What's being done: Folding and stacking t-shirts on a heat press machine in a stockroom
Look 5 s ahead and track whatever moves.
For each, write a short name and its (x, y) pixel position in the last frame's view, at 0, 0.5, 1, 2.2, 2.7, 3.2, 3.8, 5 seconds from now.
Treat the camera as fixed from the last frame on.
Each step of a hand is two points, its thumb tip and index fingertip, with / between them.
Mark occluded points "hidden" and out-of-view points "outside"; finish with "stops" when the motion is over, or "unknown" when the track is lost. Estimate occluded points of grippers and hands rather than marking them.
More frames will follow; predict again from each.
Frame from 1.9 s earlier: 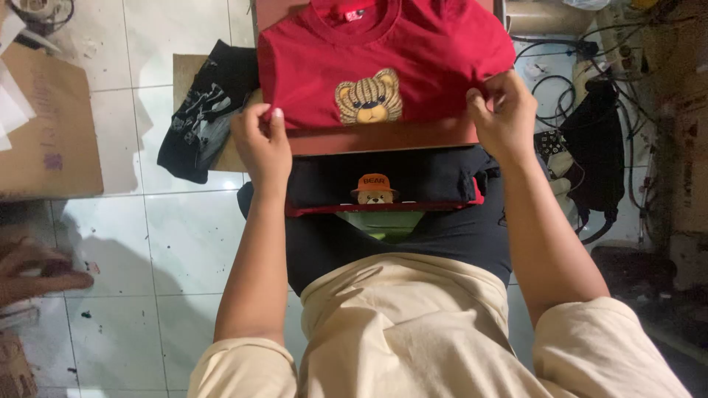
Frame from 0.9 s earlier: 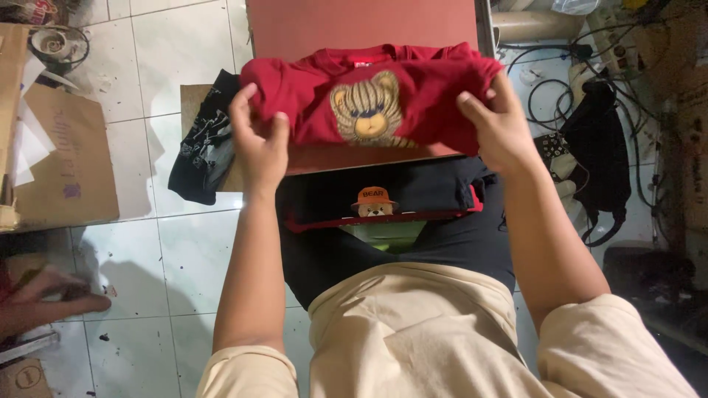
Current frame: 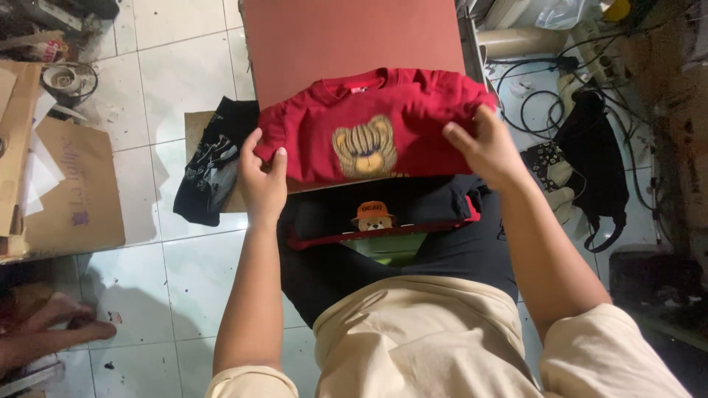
red t-shirt with teddy bear print: (368, 135) (363, 158) (353, 66) (363, 73) (362, 92) (369, 98) (369, 109) (354, 58)
left hand: (283, 153)/(260, 132) (242, 118)/(236, 101) (289, 112)/(252, 102) (293, 110)/(283, 100) (293, 124)/(282, 127) (301, 129)/(297, 129) (272, 114)/(269, 108) (272, 109)/(271, 115)
right hand: (438, 125)/(455, 128) (453, 109)/(458, 90) (423, 105)/(437, 81) (457, 86)/(460, 83) (449, 97)/(453, 99) (450, 111)/(451, 112) (464, 92)/(466, 78) (445, 91)/(450, 78)

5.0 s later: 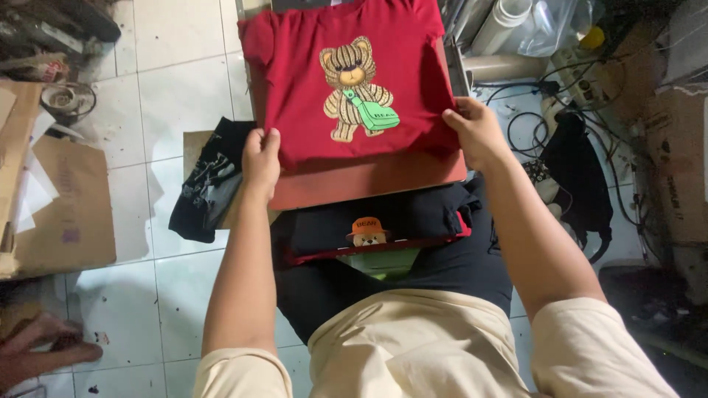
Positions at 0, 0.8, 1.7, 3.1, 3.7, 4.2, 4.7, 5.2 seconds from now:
red t-shirt with teddy bear print: (354, 82) (353, 91) (355, 100) stops
left hand: (273, 130)/(272, 135) (279, 162)/(278, 166) (285, 177)/(275, 186) (340, 159)/(310, 129) (336, 160)/(324, 128) (359, 145)/(355, 130) (360, 149)/(357, 131) (348, 146)/(344, 129)
right hand: (442, 113)/(446, 101) (443, 140)/(451, 135) (449, 164)/(462, 163) (399, 150)/(410, 116) (394, 154)/(387, 123) (381, 152)/(394, 144) (379, 143)/(384, 134) (381, 144)/(384, 133)

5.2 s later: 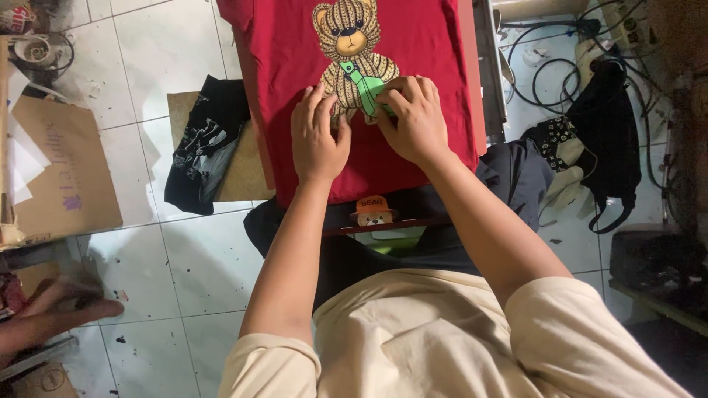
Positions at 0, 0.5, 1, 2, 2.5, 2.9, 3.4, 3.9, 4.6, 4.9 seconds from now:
left hand: (342, 116)/(337, 96) (346, 121)/(340, 101) (348, 128)/(344, 97) (341, 125)/(342, 103) (345, 121)/(340, 105) (342, 129)/(347, 107) (346, 123)/(344, 103) (346, 132)/(345, 107) (328, 137)/(338, 106) (325, 136)/(338, 107)
right hand: (379, 114)/(382, 101) (376, 117)/(385, 102) (378, 117)/(386, 103) (375, 113)/(384, 99) (376, 115)/(385, 99) (376, 118)/(384, 102) (375, 118)/(385, 104) (374, 119)/(384, 104) (361, 137)/(346, 127) (360, 137)/(345, 136)

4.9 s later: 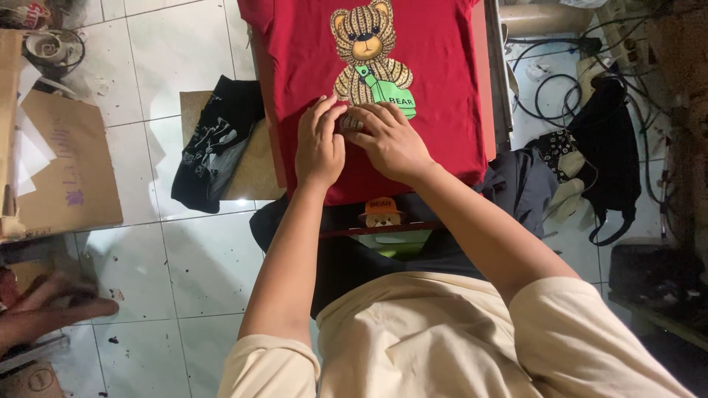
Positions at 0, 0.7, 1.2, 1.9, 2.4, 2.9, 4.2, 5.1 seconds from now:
left hand: (333, 135)/(348, 106) (343, 128)/(351, 114) (349, 131)/(348, 105) (348, 134)/(354, 105) (346, 132)/(348, 112) (391, 121)/(390, 81) (365, 115)/(347, 78) (364, 144)/(352, 107)
right hand: (369, 136)/(353, 135) (383, 119)/(390, 101) (388, 114)/(396, 104) (374, 127)/(373, 106) (403, 120)/(400, 95) stops

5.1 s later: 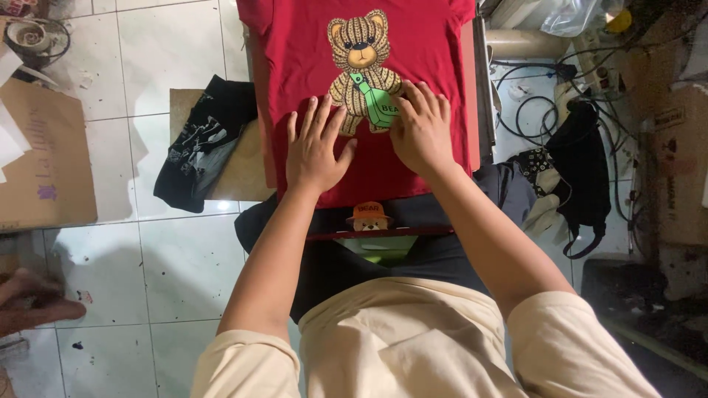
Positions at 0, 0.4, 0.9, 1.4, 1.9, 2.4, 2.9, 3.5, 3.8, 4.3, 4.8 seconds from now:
left hand: (355, 143)/(345, 107) (353, 143)/(344, 107) (351, 142)/(339, 106) (352, 143)/(344, 113) (354, 141)/(343, 122) (353, 138)/(345, 120) (353, 136)/(346, 117) (381, 135)/(371, 124) (385, 131)/(375, 114) (382, 118)/(377, 111) (379, 110)/(373, 112)
right hand: (395, 123)/(394, 97) (385, 114)/(387, 83) (360, 87)/(369, 52) (394, 134)/(399, 103) (390, 132)/(397, 120) (374, 138)/(375, 127) (393, 132)/(394, 122) (394, 136)/(398, 122) (396, 130)/(403, 113) (398, 117)/(405, 113) (396, 112)/(406, 113)

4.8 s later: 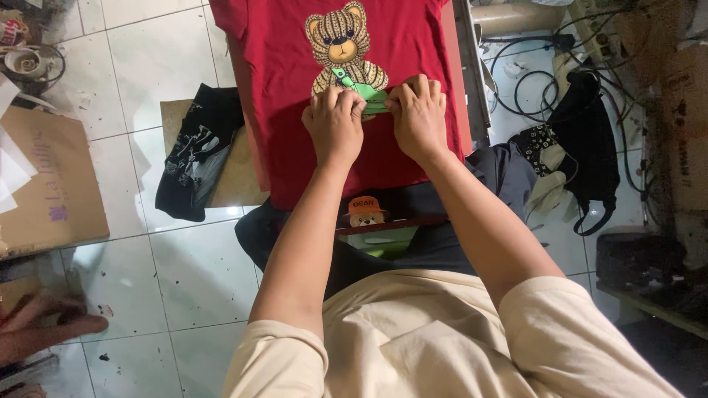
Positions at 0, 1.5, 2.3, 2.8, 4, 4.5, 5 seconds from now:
red t-shirt with teddy bear print: (345, 69) (343, 69) (339, 62) (337, 58) (345, 79) (347, 75) (349, 85)
left hand: (366, 103)/(360, 106) (271, 143)/(262, 149) (259, 139)/(238, 121) (259, 144)/(246, 123) (269, 175)/(277, 170) (270, 120)/(253, 115) (259, 129)/(255, 123)
right hand: (384, 103)/(394, 104) (446, 111)/(454, 113) (456, 103)/(466, 83) (453, 115)/(464, 85) (451, 145)/(455, 138) (444, 89)/(454, 77) (458, 100)/(458, 93)

